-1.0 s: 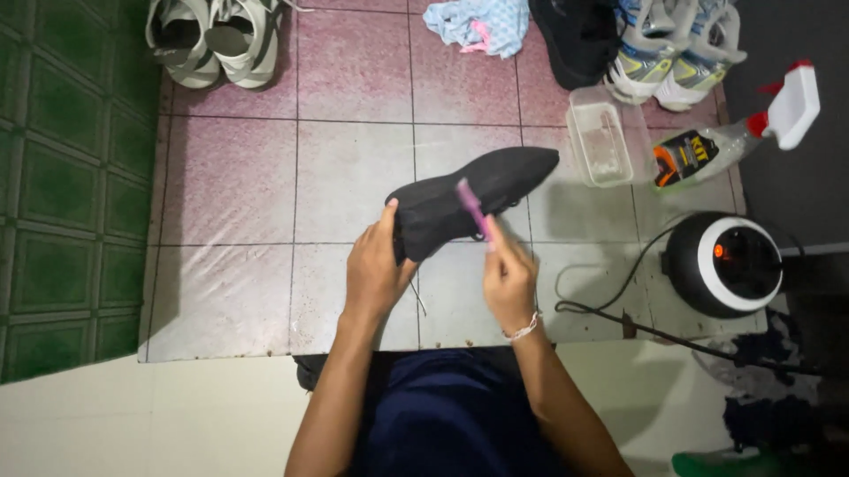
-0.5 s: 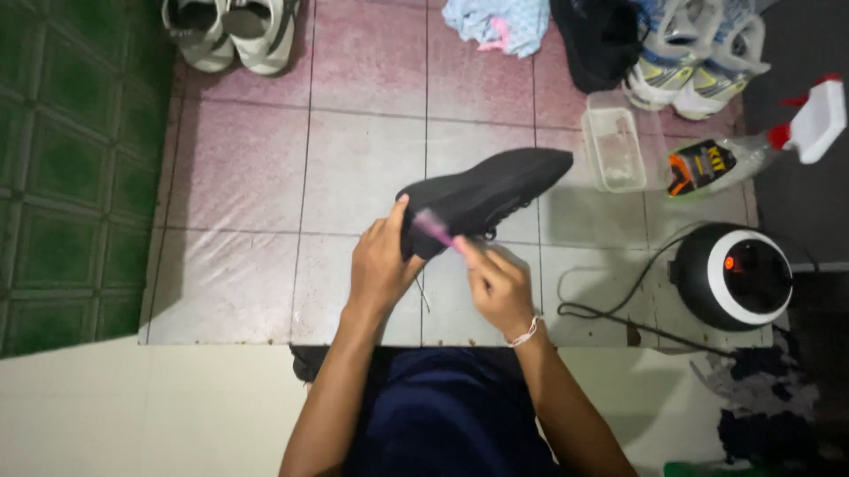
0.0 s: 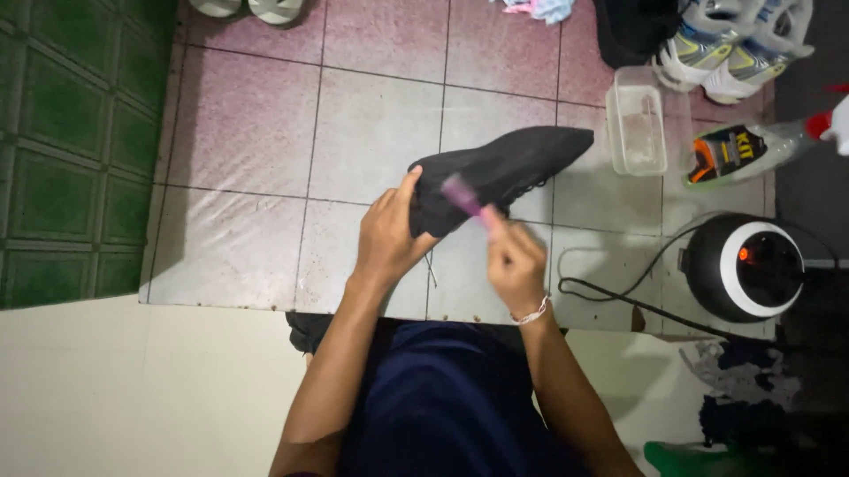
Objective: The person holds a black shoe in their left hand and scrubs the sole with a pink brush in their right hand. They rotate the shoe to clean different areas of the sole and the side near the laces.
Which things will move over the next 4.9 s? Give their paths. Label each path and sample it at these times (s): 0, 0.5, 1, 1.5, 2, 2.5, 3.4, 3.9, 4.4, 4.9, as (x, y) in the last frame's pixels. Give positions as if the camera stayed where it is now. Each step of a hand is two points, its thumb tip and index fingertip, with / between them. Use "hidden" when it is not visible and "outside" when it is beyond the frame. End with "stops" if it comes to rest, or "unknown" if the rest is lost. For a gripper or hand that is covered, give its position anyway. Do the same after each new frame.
pink toothbrush: (476, 207) (515, 200) (547, 195) (498, 207) (482, 203) (539, 180) (548, 176) (543, 180) (551, 178) (506, 179)
left hand: (443, 224)/(416, 168) (442, 222)/(417, 168) (440, 218)/(441, 188) (437, 216)/(435, 190) (436, 216)/(416, 177) (424, 207)/(416, 174) (425, 208)/(418, 188) (428, 212)/(422, 191) (432, 214)/(423, 191) (436, 228)/(421, 186)
right hand: (494, 233)/(481, 212) (514, 226)/(507, 203) (539, 222)/(542, 201) (509, 239)/(505, 221) (505, 225)/(499, 201) (553, 210)/(552, 184) (566, 204)/(569, 177) (544, 213)/(540, 186) (545, 207)/(541, 183) (512, 217)/(500, 194)

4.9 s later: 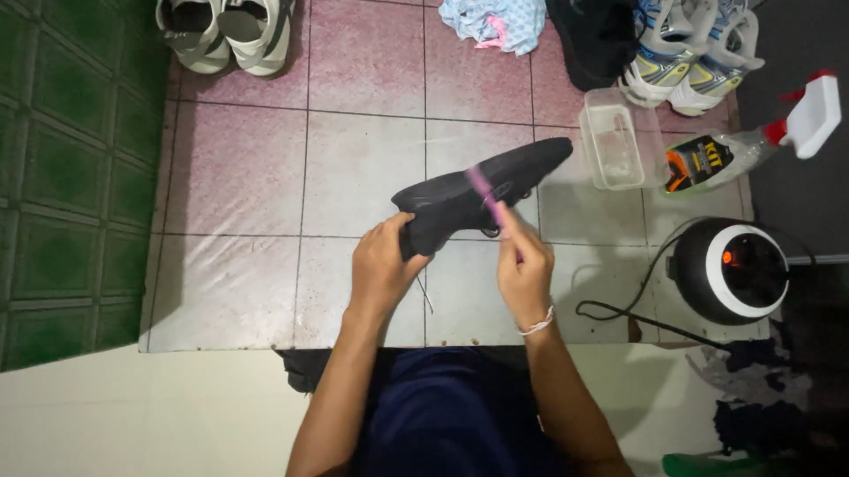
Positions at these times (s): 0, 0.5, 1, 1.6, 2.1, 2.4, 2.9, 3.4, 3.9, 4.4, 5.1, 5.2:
pink toothbrush: (491, 203) (528, 187) (546, 183) (538, 192) (547, 193) (521, 199) (529, 192) (542, 188) (543, 190) (544, 191) (564, 190) (520, 206)
left hand: (428, 254)/(410, 215) (428, 255)/(388, 190) (430, 255)/(391, 189) (430, 256)/(393, 188) (431, 254)/(393, 189) (432, 254)/(394, 187) (427, 259)/(394, 191) (428, 258)/(396, 191) (431, 257)/(396, 191) (430, 256)/(394, 190) (429, 253)/(397, 194) (427, 251)/(399, 197)
right hand: (501, 239)/(487, 217) (532, 225)/(525, 202) (540, 213)/(535, 192) (544, 219)/(542, 197) (551, 218)/(550, 196) (545, 221)/(539, 203) (545, 219)/(538, 198) (546, 219)/(543, 194) (549, 222)/(546, 201) (549, 221)/(548, 200) (560, 220)/(557, 196) (543, 233)/(538, 209)

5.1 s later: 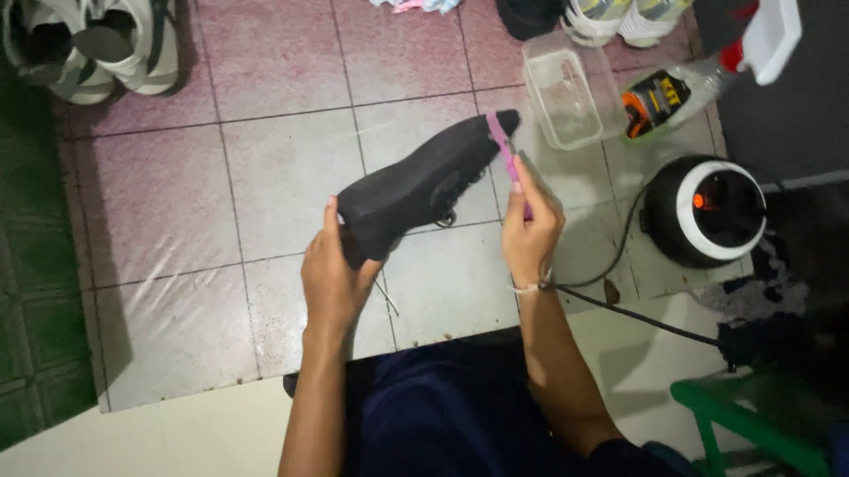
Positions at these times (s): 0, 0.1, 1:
pink toothbrush: (509, 160) (467, 187) (505, 191)
left hand: (382, 253)/(329, 201) (380, 251)/(333, 203) (377, 251)/(354, 214)
right hand: (512, 193)/(502, 169) (497, 210)/(486, 187) (510, 223)/(506, 201)

